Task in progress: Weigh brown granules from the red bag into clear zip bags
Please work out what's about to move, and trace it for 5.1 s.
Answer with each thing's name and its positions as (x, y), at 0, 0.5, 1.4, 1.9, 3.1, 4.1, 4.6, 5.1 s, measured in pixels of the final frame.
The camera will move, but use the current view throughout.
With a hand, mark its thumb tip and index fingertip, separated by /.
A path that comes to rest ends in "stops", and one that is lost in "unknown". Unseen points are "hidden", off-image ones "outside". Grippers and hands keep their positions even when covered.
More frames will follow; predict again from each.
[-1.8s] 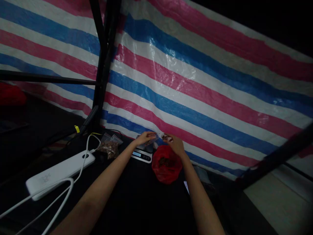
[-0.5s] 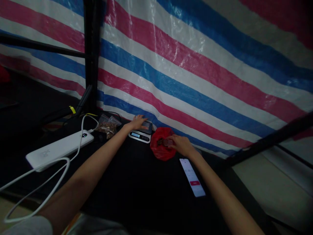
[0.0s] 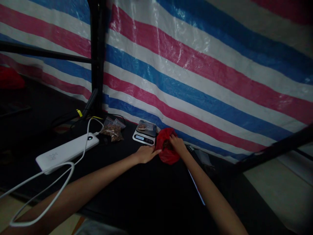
small clear plastic cup: (167, 144) (170, 143) (175, 143) (179, 134) (161, 119) hidden hidden hidden
clear zip bag with granules: (145, 127) (145, 127) (145, 127) (149, 126) (154, 127) (144, 125) stops
left hand: (161, 151)/(156, 152) (164, 149)/(161, 141) (166, 139)/(158, 130) (153, 130)/(153, 125) (160, 124)/(161, 125) (166, 156)/(166, 155) (165, 165)/(166, 166) (165, 164)/(165, 165)
right hand: (173, 140)/(169, 138) (170, 145)/(164, 142) (176, 143)/(174, 137) (176, 136)/(176, 129) (163, 119)/(160, 120) (173, 142)/(170, 141) (171, 145)/(167, 145) (168, 146)/(165, 146)

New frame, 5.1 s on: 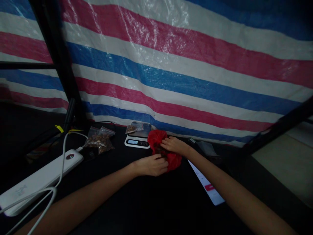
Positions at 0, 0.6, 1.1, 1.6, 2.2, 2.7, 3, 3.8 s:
small clear plastic cup: hidden (169, 147) (169, 141) (166, 126) (147, 121) (161, 153) (164, 153) hidden
clear zip bag with granules: (134, 128) (134, 128) (140, 128) (144, 131) (143, 130) (141, 127) (133, 128) (133, 128)
left hand: (164, 169)/(164, 169) (164, 159)/(169, 159) (145, 132)/(143, 122) (148, 130)/(149, 124) (148, 127)/(149, 126) (145, 128)/(141, 116) (153, 149)/(145, 166) (157, 162)/(158, 163)
right hand: (166, 146)/(163, 146) (168, 152)/(164, 146) (169, 146)/(165, 139) (162, 130)/(160, 122) (149, 122)/(144, 118) (165, 158)/(165, 151) (169, 157)/(166, 151) (168, 157)/(166, 157)

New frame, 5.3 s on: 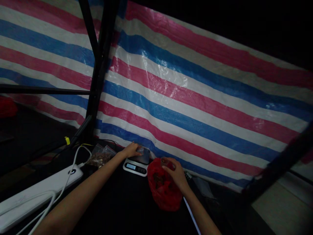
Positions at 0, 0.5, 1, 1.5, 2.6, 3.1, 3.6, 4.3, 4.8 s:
small clear plastic cup: (166, 163) (155, 143) (151, 143) (135, 186) (133, 188) stops
clear zip bag with granules: (140, 152) (144, 152) (141, 151) (140, 155) (138, 140) (138, 140) (140, 143) (144, 153) (139, 154)
left hand: (142, 155)/(142, 151) (148, 150)/(150, 146) (146, 149)/(147, 143) (141, 147)/(142, 144) (140, 141)/(140, 139) (141, 141)/(141, 138) (142, 145)/(141, 142) (148, 158)/(147, 147) (131, 158)/(132, 158)
right hand: (164, 166)/(164, 159) (155, 145)/(153, 139) (151, 144)/(150, 138) (134, 193)/(135, 181) (149, 182)/(145, 170) (148, 187)/(145, 170) (148, 185)/(144, 170) (149, 183)/(148, 170) (152, 182)/(147, 178)

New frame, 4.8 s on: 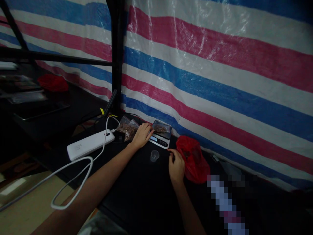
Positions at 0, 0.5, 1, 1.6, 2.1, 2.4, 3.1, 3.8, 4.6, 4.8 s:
left hand: (153, 130)/(153, 130) (154, 129)/(154, 130) (151, 125)/(151, 127) (155, 125)/(155, 126) (154, 123)/(155, 126) (151, 121)/(154, 124) (149, 119)/(152, 120) (149, 120)/(151, 124) stops
right hand: (173, 154)/(168, 150) (172, 151)/(168, 149) (177, 144)/(174, 140) (169, 127)/(168, 127) (163, 131)/(163, 128) (164, 130)/(163, 128) (169, 131)/(168, 131) (196, 150)/(195, 152) (171, 132)/(171, 132) (169, 131)/(169, 131)

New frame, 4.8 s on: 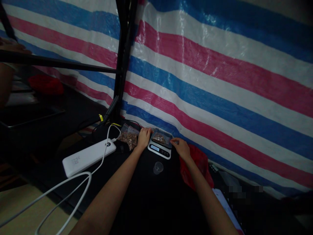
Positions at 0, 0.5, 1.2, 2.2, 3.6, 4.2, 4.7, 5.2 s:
clear zip bag with granules: (160, 138) (160, 138) (158, 135) (151, 135) (153, 138) (154, 139) (156, 142) (130, 135)
left hand: (150, 128)/(152, 133) (150, 128)/(152, 133) (153, 127)/(153, 127) (152, 127)/(151, 128) (153, 129)/(152, 130) (155, 131)/(154, 131) (159, 134)/(157, 134) (131, 130)/(127, 131)
right hand: (171, 141)/(170, 141) (172, 138)/(171, 141) (165, 130)/(163, 129) (161, 131)/(160, 129) (159, 133)/(158, 132) (159, 133)/(157, 132) (161, 136)/(160, 134) (249, 188)/(242, 182)

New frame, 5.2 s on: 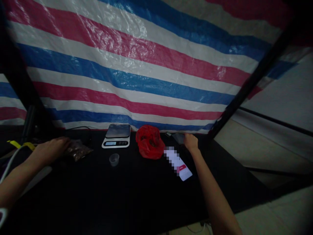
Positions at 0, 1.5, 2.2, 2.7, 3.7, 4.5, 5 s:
empty clear zip bag: (179, 138) (113, 131) (108, 129) (110, 131) (111, 132) (112, 137) (113, 135)
left hand: (71, 139)/(67, 143) (113, 135)/(115, 136) (109, 133)/(112, 135) (111, 135)/(112, 138) (110, 136)/(108, 130) (117, 141)/(113, 128) (118, 141)/(114, 128)
right hand: (186, 137)/(183, 135) (116, 133)/(116, 132) (110, 134)/(110, 132) (111, 133)/(112, 134) (117, 129)/(114, 129) (114, 133)/(112, 132) (117, 133)/(116, 131)

